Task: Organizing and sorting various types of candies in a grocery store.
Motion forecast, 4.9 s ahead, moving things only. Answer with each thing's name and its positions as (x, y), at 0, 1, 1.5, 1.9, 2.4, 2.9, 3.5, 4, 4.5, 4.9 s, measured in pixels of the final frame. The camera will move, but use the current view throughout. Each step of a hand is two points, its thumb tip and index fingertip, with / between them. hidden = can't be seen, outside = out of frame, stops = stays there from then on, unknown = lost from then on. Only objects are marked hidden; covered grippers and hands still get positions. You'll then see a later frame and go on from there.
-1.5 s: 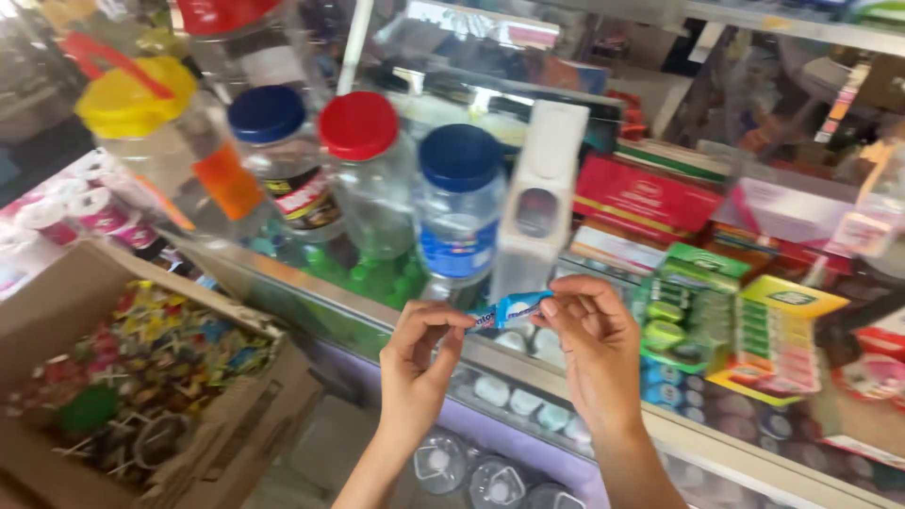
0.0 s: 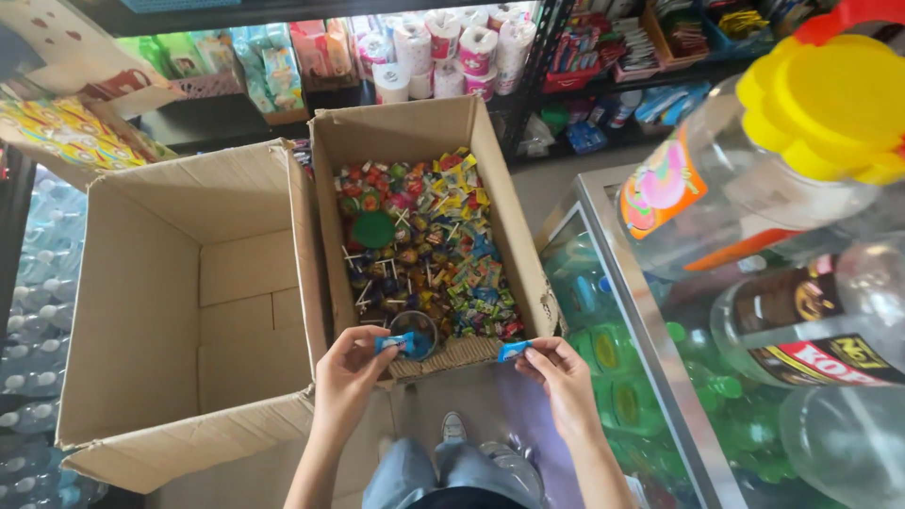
blue wrapped candy: hidden hidden hidden (486, 309) (505, 287) (494, 286) (467, 294) (441, 312) hidden hidden
left hand: (392, 351)/(386, 334) (422, 346)/(428, 343) (441, 280)/(442, 268) (466, 291)/(466, 283) (484, 317)/(488, 297) (475, 299)/(479, 288) (411, 313)/(417, 309) (411, 313)/(416, 308) (427, 249)/(425, 245) (463, 273)/(463, 272)
right hand: (533, 352)/(530, 345) (507, 335)/(507, 331) (491, 315)/(491, 303) (499, 308)/(492, 301) (506, 294)/(501, 289) (505, 281)/(496, 274) (476, 291)/(472, 289) (453, 305)/(452, 299) (497, 284)/(492, 277) (504, 314)/(499, 297)

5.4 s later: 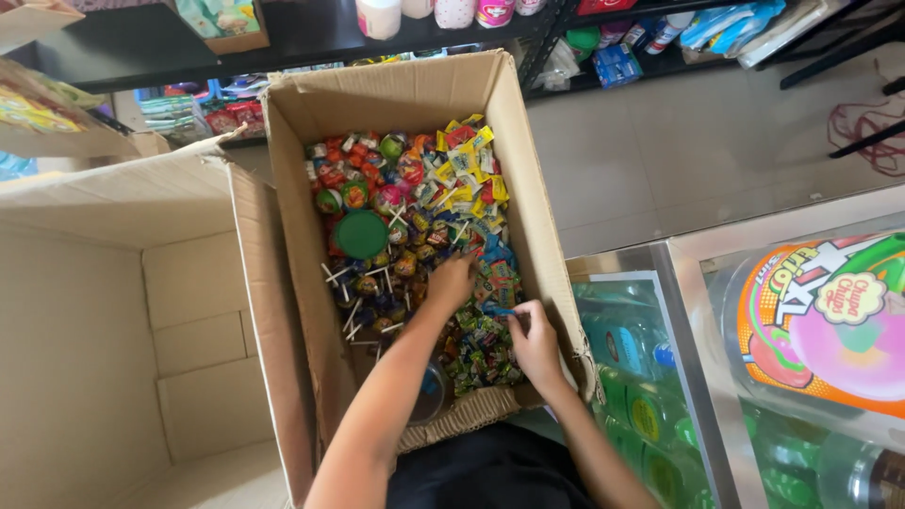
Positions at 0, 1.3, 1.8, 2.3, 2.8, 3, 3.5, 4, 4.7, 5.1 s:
blue wrapped candy: (498, 311) (507, 339) (493, 361) (484, 367) (439, 386) hidden hidden hidden hidden hidden
blue wrapped candy: hidden (475, 325) (439, 380) (425, 407) hidden hidden hidden hidden hidden hidden
blue wrapped candy: hidden hidden hidden hidden hidden hidden hidden hidden (498, 290) (472, 305)
left hand: (474, 271)/(475, 265) (471, 338)/(478, 321) (431, 386)/(445, 356) (415, 402)/(427, 396) (412, 362)/(414, 349) (414, 349)/(413, 338) (453, 295)/(447, 284) (482, 260)/(491, 239) (471, 267)/(468, 262) (428, 316)/(429, 293)
right hand: (510, 317)/(517, 313) (524, 345)/(521, 336) (510, 371)/(508, 363) (501, 377)/(498, 370) (448, 389)/(448, 378) (462, 370)/(466, 352) (490, 279)/(496, 249) (495, 283)/(499, 268) (500, 303)/(497, 295) (478, 318)/(478, 298)

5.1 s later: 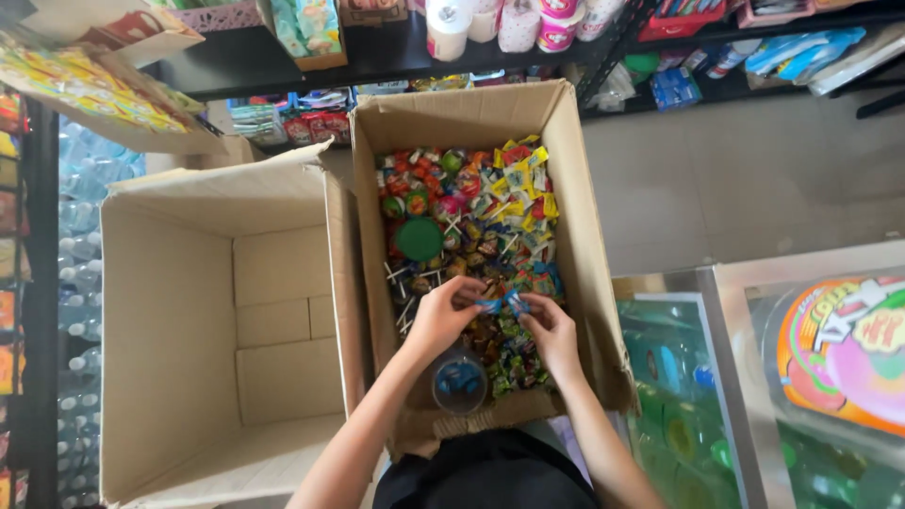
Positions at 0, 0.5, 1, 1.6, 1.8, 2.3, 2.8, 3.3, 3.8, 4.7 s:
blue wrapped candy: (516, 303) (517, 335) (471, 386) hidden hidden hidden hidden hidden hidden hidden
blue wrapped candy: (491, 304) (466, 374) hidden hidden hidden hidden hidden hidden hidden hidden
blue wrapped candy: hidden hidden hidden hidden hidden hidden hidden hidden (490, 304) (453, 370)
left hand: (479, 308)/(481, 287) (457, 378)/(468, 367) (446, 330)/(450, 315) (464, 314)/(461, 301) (480, 300)/(476, 292) (508, 277)/(509, 269) (500, 273)/(500, 264) (510, 261)/(508, 257) (479, 304)/(478, 296) (434, 384)/(437, 373)
right hand: (522, 316)/(523, 296) (518, 343)/(514, 328) (477, 396)/(472, 382) (534, 309)/(537, 289) (535, 280)/(540, 261) (539, 278)/(537, 269) (527, 290)/(539, 261) (540, 277)/(540, 267) (536, 323)/(530, 312) (490, 376)/(490, 361)

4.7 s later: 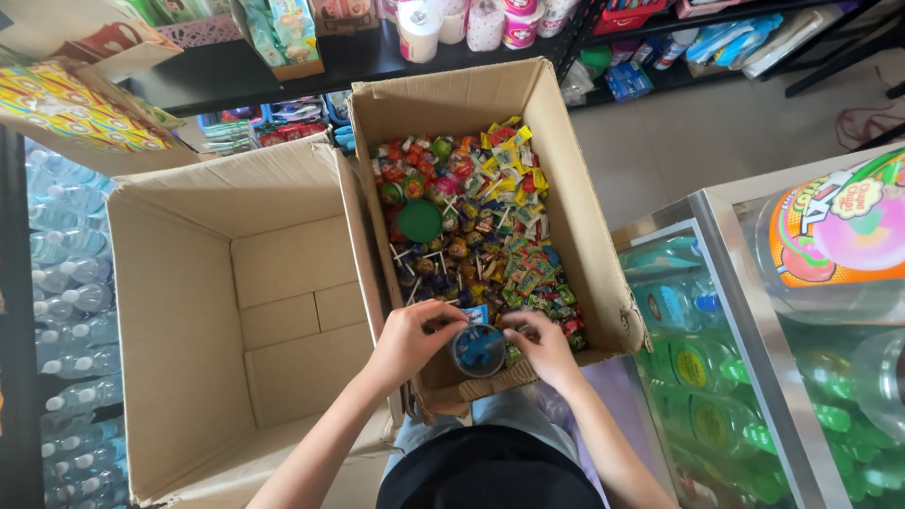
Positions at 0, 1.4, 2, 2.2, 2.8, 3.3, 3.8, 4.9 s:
blue wrapped candy: hidden hidden hidden (534, 244) (560, 276) (552, 275) (557, 290) hidden
blue wrapped candy: hidden hidden hidden hidden hidden (537, 232) (482, 332) hidden
left hand: (461, 327)/(462, 318) (519, 283)/(516, 265) (516, 266)/(513, 260) (520, 258)/(518, 252) (537, 255)/(539, 246) (530, 232)/(530, 231) (478, 325)/(478, 321) (488, 330)/(488, 330)
right hand: (506, 332)/(504, 319) (537, 283)/(546, 263) (529, 258)/(533, 240) (536, 249)/(537, 239) (557, 285)/(550, 286) (554, 284)/(549, 281) (560, 301)/(556, 298) (575, 291)/(568, 284)

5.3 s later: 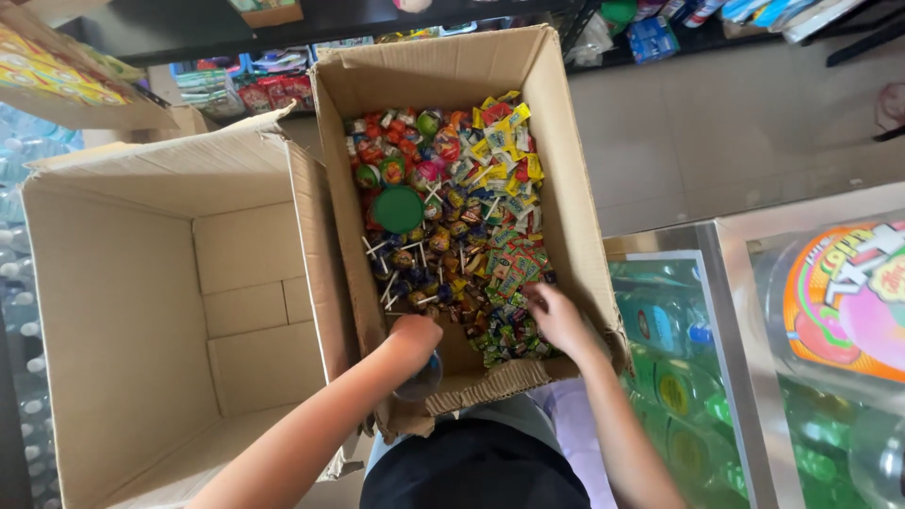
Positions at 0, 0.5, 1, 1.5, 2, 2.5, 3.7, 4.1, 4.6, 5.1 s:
small clear plastic jar: (417, 376) (417, 366) (417, 366) (417, 366) (417, 366) (446, 349) (454, 350) stops
green and red wrapped candy: hidden hidden hidden hidden (468, 228) (439, 285) hidden hidden hidden hidden
left hand: (420, 346)/(424, 345) (479, 285)/(484, 261) (490, 280)/(494, 270) (497, 263)/(496, 246) (476, 232)/(472, 224) (430, 278)/(423, 268) (458, 322)/(458, 308) (476, 281)/(474, 265) (488, 242)/(492, 233) (493, 240)/(498, 215)
right hand: (531, 302)/(530, 288) (477, 384)/(480, 371) (517, 318)/(518, 307) (518, 278)/(527, 267) (515, 298)/(505, 303) (464, 350)/(463, 328) (487, 333)/(490, 313) (527, 288)/(526, 278) (522, 265)/(530, 245) (528, 264)/(534, 263)

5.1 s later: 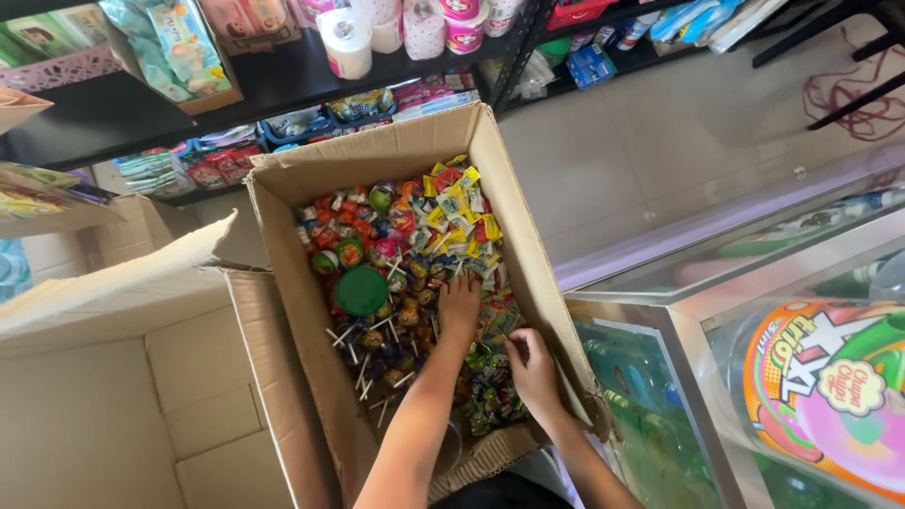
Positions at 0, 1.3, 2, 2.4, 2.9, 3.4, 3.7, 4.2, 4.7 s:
green and red wrapped candy: (499, 341) (470, 421) hidden hidden hidden hidden hidden hidden hidden
green and red wrapped candy: hidden hidden hidden hidden hidden (511, 335) (516, 337) (512, 358) (488, 389)
green and red wrapped candy: hidden hidden hidden hidden hidden hidden hidden (467, 347) (450, 384)
left hand: (469, 308)/(469, 283) (428, 396)/(428, 386) (451, 447)/(456, 440) (463, 411)/(462, 399) (478, 338)/(476, 320) (487, 320)/(474, 296) (478, 308)/(481, 292) (466, 336)/(479, 329) (437, 386)/(443, 369)
right hand: (505, 342)/(512, 339) (483, 409)/(485, 399) (493, 408)/(492, 397) (512, 359)/(511, 347) (509, 328)/(516, 308) (521, 335)/(527, 326) (525, 339)/(528, 332) (528, 356)/(528, 349) (507, 380)/(503, 369)

